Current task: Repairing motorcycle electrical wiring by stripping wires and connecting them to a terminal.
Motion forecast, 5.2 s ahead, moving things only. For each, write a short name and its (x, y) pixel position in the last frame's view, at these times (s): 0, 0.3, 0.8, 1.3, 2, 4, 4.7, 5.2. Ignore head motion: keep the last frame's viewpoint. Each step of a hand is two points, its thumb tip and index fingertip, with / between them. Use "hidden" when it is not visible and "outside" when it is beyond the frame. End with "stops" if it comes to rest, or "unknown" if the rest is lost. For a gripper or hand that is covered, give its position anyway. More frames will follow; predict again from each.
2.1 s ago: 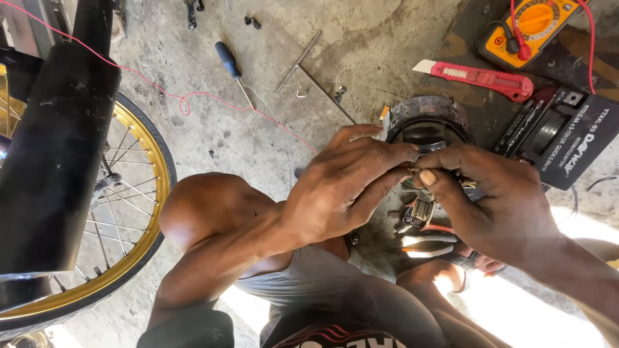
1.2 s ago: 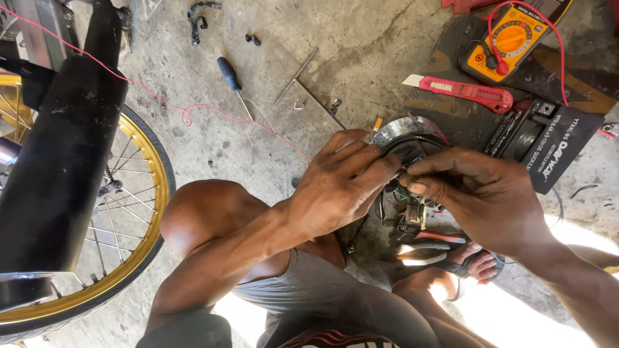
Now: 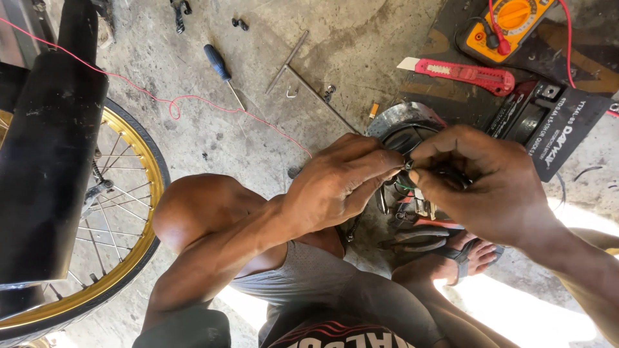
wiring harness with white connector: (408, 182) (408, 187) (427, 184) (411, 180) (420, 186) (404, 213) (411, 213) (407, 208)
gray-handled cutting pliers: (420, 239) (420, 239) (420, 239) (420, 239) hidden hidden (478, 195) (472, 196)
left hand: (391, 174)/(402, 164) (397, 175)/(406, 170) (406, 180)/(410, 172) (398, 181)/(402, 179) (408, 170)/(410, 170) (406, 194)/(404, 198) (410, 188)/(412, 193) (410, 182)/(408, 190)
right hand: (417, 174)/(417, 158) (414, 176)/(411, 159) (417, 181)/(426, 175) (426, 173)/(444, 164) (418, 163)/(432, 164) (604, 184)/(584, 170) (472, 199)/(489, 166) (457, 212)/(471, 174)

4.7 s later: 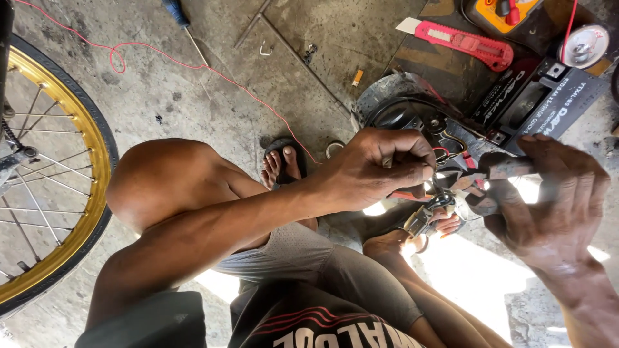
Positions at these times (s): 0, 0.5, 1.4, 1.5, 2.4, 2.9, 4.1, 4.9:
wiring harness with white connector: (430, 203) (428, 198) (438, 198) (437, 196) (396, 184) (444, 190) (444, 220) (444, 210)
left hand: (431, 176)/(432, 181) (433, 170)/(430, 178) (440, 172)/(438, 181) (440, 168)/(437, 179) (405, 156)/(402, 158) (450, 159)/(461, 147) (477, 190)/(481, 198) (479, 177)/(489, 176)
right hand: (481, 186)/(504, 152) (465, 199)/(482, 159) (468, 186)/(480, 190) (466, 182)/(482, 178) (422, 268)/(411, 254) (451, 176)/(453, 166) outside/(594, 214) (461, 235)/(461, 251)

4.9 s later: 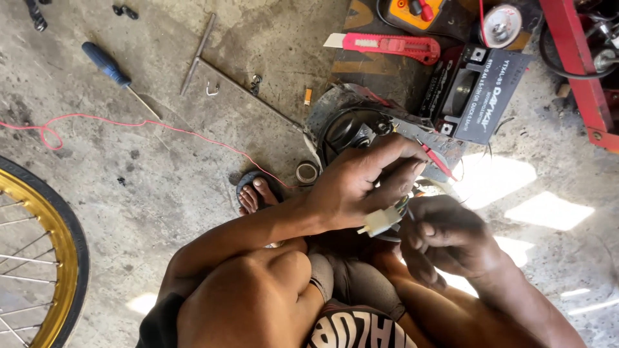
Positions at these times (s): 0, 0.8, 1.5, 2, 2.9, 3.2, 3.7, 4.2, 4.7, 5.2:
wiring harness with white connector: (395, 213) (408, 243) hidden hidden (438, 220) (441, 212) (445, 212) (446, 208) (430, 184) (422, 166)
gray-handled cutting pliers: hidden hidden hidden hidden (475, 202) (479, 209) (478, 212) (473, 225) (508, 223) (476, 204)
short wire with brass terminal: hidden (487, 119) (475, 122) stops
left hand: (415, 172)/(426, 168) (470, 131)/(456, 120) (416, 200)/(449, 190) (423, 179)/(454, 169) (435, 206)/(434, 208) (432, 218)/(417, 216) (429, 213)/(415, 216) (437, 214)/(418, 221) (419, 193)/(432, 197) (422, 172)/(432, 193)
right hand: (420, 234)/(425, 250) (430, 261)/(418, 249) (382, 241)/(387, 226) (393, 240)/(391, 237) (480, 208)/(479, 195) (485, 203)/(477, 212) (483, 208)/(480, 198) (480, 236)/(465, 206) (472, 228)/(480, 229) (389, 252)/(370, 240)

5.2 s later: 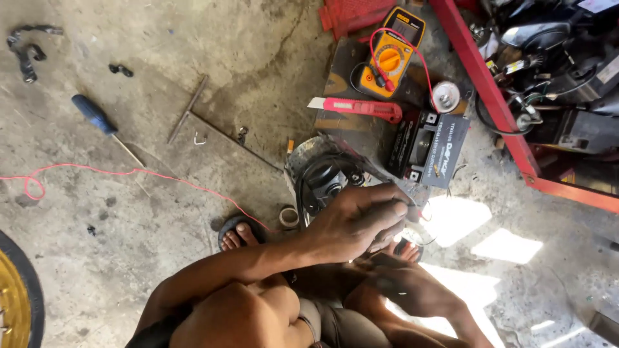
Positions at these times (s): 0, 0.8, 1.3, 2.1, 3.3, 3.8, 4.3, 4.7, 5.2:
wiring harness with white connector: (404, 201) (387, 184) (383, 187) (381, 190) (401, 201) (398, 202) (411, 205) (453, 225) (440, 215)
gray-handled cutting pliers: (451, 235) (407, 211) (403, 212) (403, 212) (422, 219) (421, 222) (451, 244) (473, 246) (467, 240)
left hand: (405, 206)/(415, 224) (379, 199)/(387, 174) (379, 200)/(386, 177) (374, 199)/(385, 178) (389, 212)/(406, 198) (388, 213)/(401, 201) (421, 232)/(415, 238) (440, 234)/(435, 241) (423, 226)/(421, 233)
right hand: (377, 285)/(358, 273) (410, 225)/(404, 205) (401, 224)/(408, 211) (404, 229)/(405, 213) (424, 212)/(428, 215) (434, 225)/(425, 216) (421, 277)/(423, 247) (442, 289)/(463, 296) (445, 283)/(466, 289)

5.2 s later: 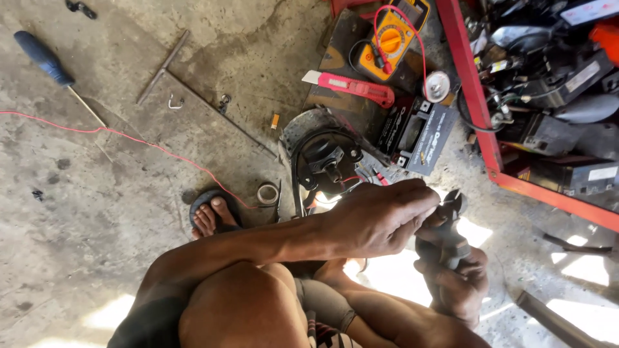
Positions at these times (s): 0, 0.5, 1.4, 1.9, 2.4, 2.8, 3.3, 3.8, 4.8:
wiring harness with white connector: (433, 205) (437, 191) (416, 228) (426, 230) (425, 219) (411, 220) (420, 241) (436, 236) (429, 239)
gray-handled cutting pliers: (451, 230) (458, 209) (447, 229) (437, 243) (472, 235) (438, 216) (454, 219) stops
left hand: (416, 214)/(413, 221) (429, 195)/(430, 202) (416, 220)/(398, 231) (426, 232)/(422, 238) (422, 217)/(425, 229) (405, 226)/(420, 232) (412, 248)/(417, 245) (423, 238)/(427, 238) (405, 238)/(413, 243)
right hand: (423, 269)/(442, 276) (448, 198)/(460, 200) (442, 197)/(454, 211) (426, 247)/(420, 235) (455, 291)/(452, 275) (418, 215)/(426, 215) (437, 235)/(429, 235) (451, 265)/(471, 251) (434, 243)/(430, 249)

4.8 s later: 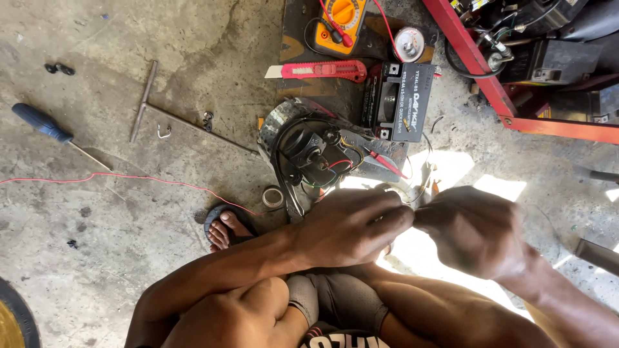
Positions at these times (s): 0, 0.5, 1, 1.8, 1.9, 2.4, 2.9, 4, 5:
wiring harness with white connector: (413, 215) (423, 194) (453, 202) (426, 194) (427, 189) (415, 172) (405, 178) (391, 202) (428, 217)
short wire with brass terminal: (406, 126) (406, 126) (406, 126) hidden hidden hidden hidden hidden (457, 211)
left hand: (390, 219)/(396, 223) (413, 202)/(419, 191) (459, 203)/(449, 207) (400, 137)/(414, 124) (400, 128)/(410, 124) (398, 124)/(396, 127) (398, 132)/(400, 126) (397, 199)/(399, 204) (419, 188)/(413, 196)
right hand: (417, 218)/(417, 225) (443, 214)/(434, 191) (458, 211)/(459, 201) (446, 181)/(445, 172) (443, 171)/(445, 166) (409, 135)/(420, 129) (406, 143)/(413, 142) (400, 195)/(399, 191) (479, 204)/(472, 204)

